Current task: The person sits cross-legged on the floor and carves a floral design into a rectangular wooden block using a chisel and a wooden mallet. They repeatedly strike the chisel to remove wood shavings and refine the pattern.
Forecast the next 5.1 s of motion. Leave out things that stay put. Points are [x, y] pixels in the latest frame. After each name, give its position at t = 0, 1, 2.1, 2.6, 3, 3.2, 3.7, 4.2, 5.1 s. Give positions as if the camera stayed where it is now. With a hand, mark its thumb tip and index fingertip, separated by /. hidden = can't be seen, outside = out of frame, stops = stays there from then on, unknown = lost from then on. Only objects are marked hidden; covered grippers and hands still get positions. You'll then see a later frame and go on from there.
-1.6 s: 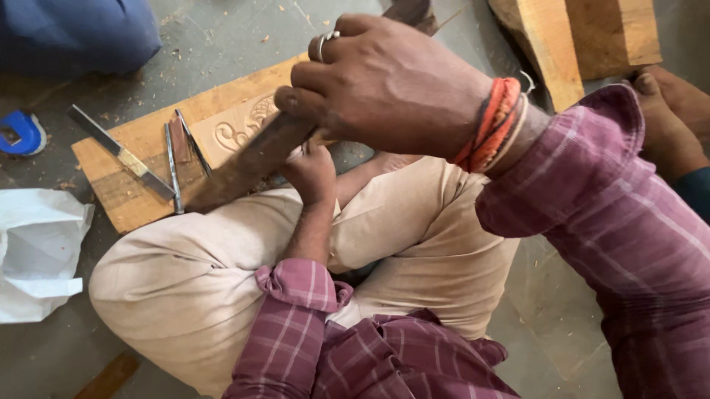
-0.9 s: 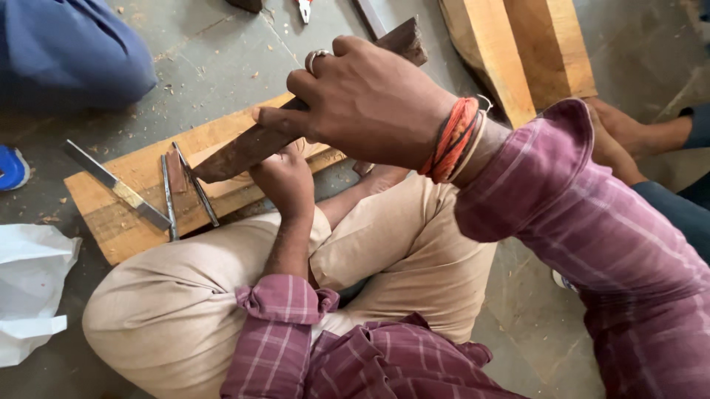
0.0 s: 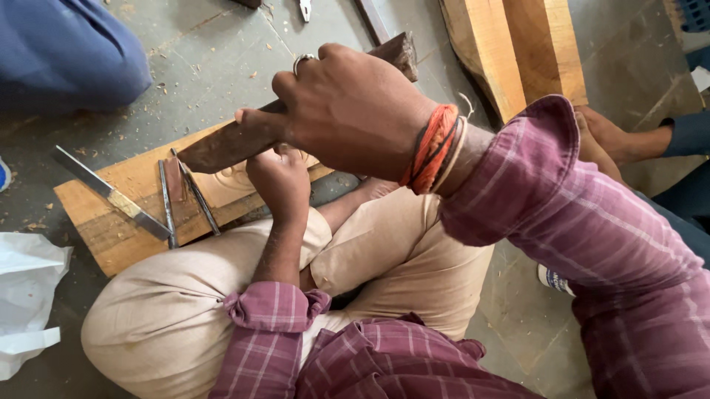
dark wooden mallet stick: [297, 105] [298, 76] [327, 36] [420, 106] [435, 113] [438, 115] [440, 114] [436, 109] [390, 187]
wide flat steel chisel: hidden [274, 123] [287, 97] [259, 112] [260, 161] [288, 149] [274, 155] [357, 177] [340, 159]
left hand: [283, 137]/[278, 129] [288, 118]/[284, 129] [294, 105]/[288, 91] [273, 114]/[268, 106] [276, 141]/[281, 145] [303, 141]/[297, 139] [284, 146]/[274, 143] [374, 197]/[369, 180] [351, 173]/[348, 170]
right hand: [284, 125]/[232, 109] [284, 93]/[232, 62] [356, 52]/[369, 34] [437, 87]/[411, 105] [460, 76]/[428, 89] [462, 81]/[432, 95] [464, 80]/[436, 96] [450, 85]/[425, 104] [365, 233]/[362, 233]

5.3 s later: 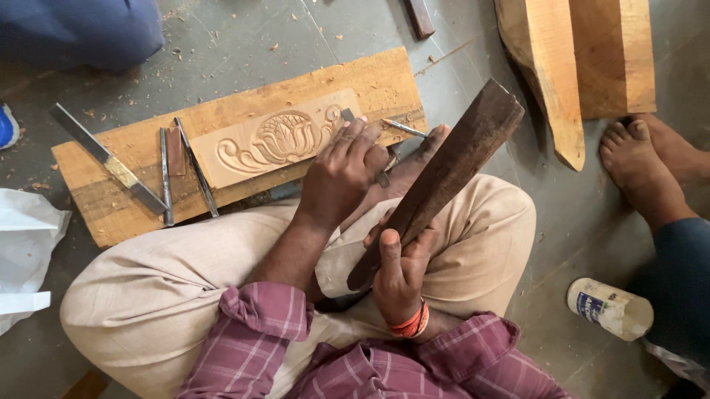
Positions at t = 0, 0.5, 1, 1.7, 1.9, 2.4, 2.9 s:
dark wooden mallet stick: [437, 183] [433, 174] [430, 185] [418, 206] [411, 207] [396, 212] [389, 210]
wide flat steel chisel: [364, 146] [369, 133] [329, 124] [259, 158] [249, 168] [244, 164] [291, 155]
left hand: [374, 150]/[371, 148] [385, 139]/[380, 138] [333, 122]/[343, 122] [280, 150]/[277, 143] [270, 157]/[263, 148] [269, 156]/[257, 146] [306, 144]/[300, 142]
right hand: [391, 233]/[398, 215] [399, 214]/[400, 204] [410, 211]/[406, 203] [409, 219]/[400, 213] [391, 228]/[394, 211] [390, 235]/[385, 226] [378, 234]/[378, 225]

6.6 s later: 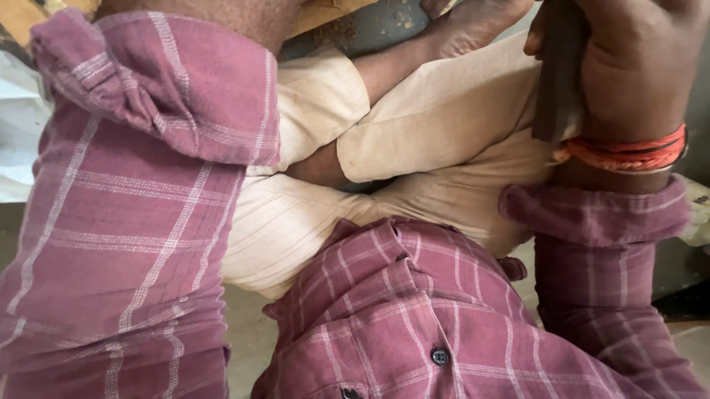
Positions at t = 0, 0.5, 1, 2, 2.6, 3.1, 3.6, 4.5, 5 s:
dark wooden mallet stick: [560, 67] [596, 55] [622, 0] outside outside hidden hidden [602, 4] [625, 54]
wide flat steel chisel: hidden hidden hidden hidden hidden hidden outside outside [443, 4]
right hand: outside/[564, 18] outside/[591, 1] outside outside outside unknown

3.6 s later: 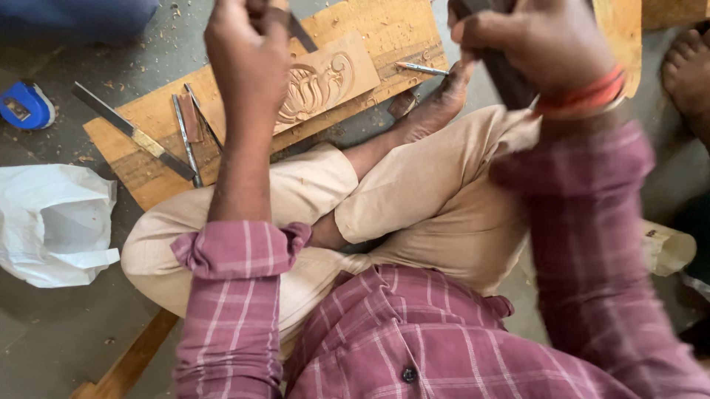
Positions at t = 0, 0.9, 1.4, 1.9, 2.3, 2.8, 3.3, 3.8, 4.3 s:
dark wooden mallet stick: hidden [475, 72] [492, 102] [472, 119] [444, 121] [454, 118] [436, 118] [438, 112] [597, 68]
wide flat steel chisel: [291, 24] [343, 66] [369, 87] [363, 88] [364, 91] [362, 89] [359, 85] [356, 87] [348, 88]
left hand: [281, 2]/[273, 12] [345, 35]/[349, 41] [422, 74]/[406, 95] [418, 73]/[401, 92] [410, 89]/[394, 99] [407, 88]/[389, 97] [404, 70]/[390, 87] [404, 97]/[390, 78] [376, 101]/[375, 85]

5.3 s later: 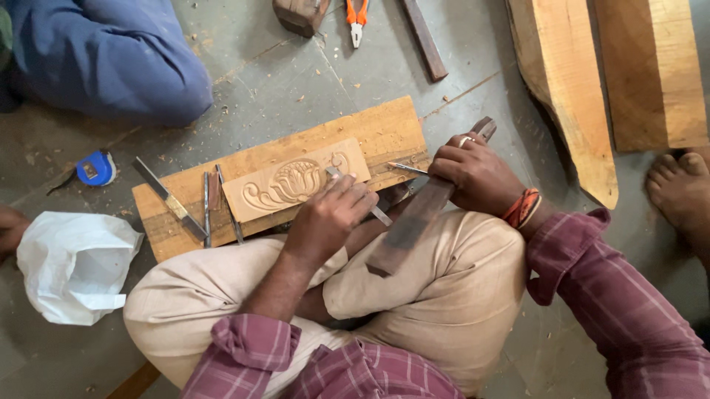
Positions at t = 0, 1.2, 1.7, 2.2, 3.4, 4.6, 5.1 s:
dark wooden mallet stick: [430, 197] [418, 200] [426, 192] [424, 190] [447, 135] [460, 145] [474, 139]
wide flat steel chisel: [359, 197] [352, 196] [321, 182] [266, 135] [211, 201] [230, 249] [138, 209]
left hand: [365, 211]/[372, 195] [342, 207]/[356, 200] [314, 175]/[324, 171] [296, 134]/[290, 133] [219, 172]/[219, 161] [247, 213]/[226, 192] [172, 187]/[160, 183]
right hand: [444, 183]/[433, 172] [430, 178]/[430, 176] [432, 174]/[433, 172] [433, 174]/[432, 172] [427, 133]/[432, 131] [443, 142]/[448, 142] [464, 137]/[461, 139]

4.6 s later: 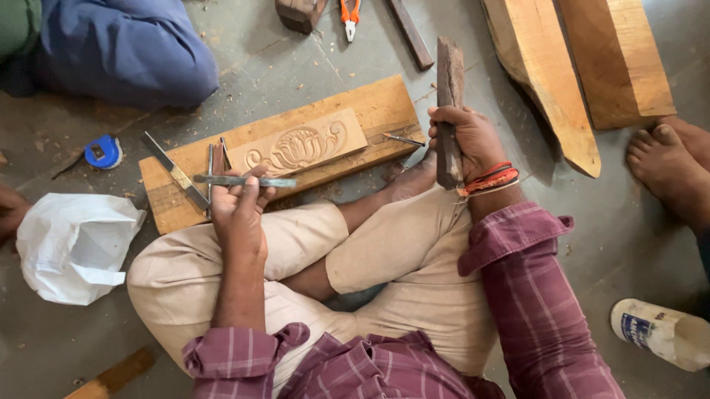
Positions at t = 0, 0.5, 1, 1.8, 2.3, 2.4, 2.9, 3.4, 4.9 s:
wide flat steel chisel: [244, 181] [153, 157] [151, 177] [168, 178] stops
narrow steel gouge: [210, 172] [210, 172] [210, 172] [216, 164] [179, 154] [171, 153] [165, 163] [279, 162] [271, 159]
left hand: [254, 179]/[235, 161] [183, 161]/[172, 159] [175, 173]/[155, 162] [220, 172]/[212, 178] [197, 159]/[169, 150] [193, 158]/[167, 148] [185, 156]/[177, 153] [292, 162]/[288, 159] [281, 156]/[271, 147]
right hand: [434, 110]/[438, 112] [453, 108]/[450, 111] [451, 104]/[448, 107] [442, 107]/[442, 109] stops

